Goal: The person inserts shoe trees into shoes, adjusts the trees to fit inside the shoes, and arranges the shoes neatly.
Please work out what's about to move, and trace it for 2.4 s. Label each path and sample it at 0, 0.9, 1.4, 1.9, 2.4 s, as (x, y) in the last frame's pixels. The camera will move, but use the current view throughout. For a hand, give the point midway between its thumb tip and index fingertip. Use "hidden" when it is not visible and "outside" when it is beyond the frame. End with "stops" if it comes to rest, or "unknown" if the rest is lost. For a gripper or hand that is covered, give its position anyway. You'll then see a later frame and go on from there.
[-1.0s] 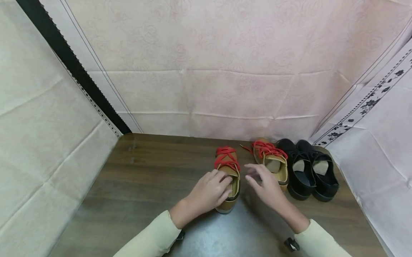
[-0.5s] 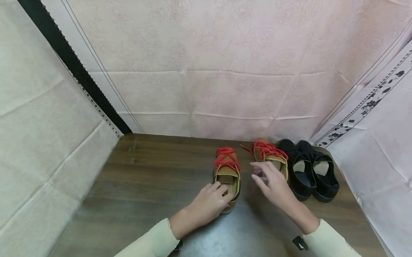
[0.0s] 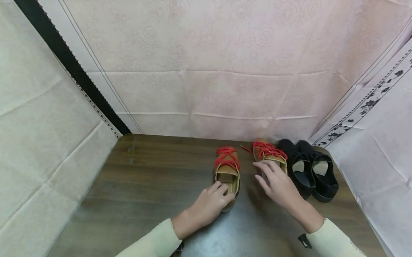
tan shoe with red laces: (227, 178) (233, 170) (237, 168) (242, 165) (246, 165)
left hand: (229, 196) (237, 187) (242, 183) (248, 181) (253, 181)
right hand: (253, 170) (263, 171) (266, 169) (268, 169) (271, 168)

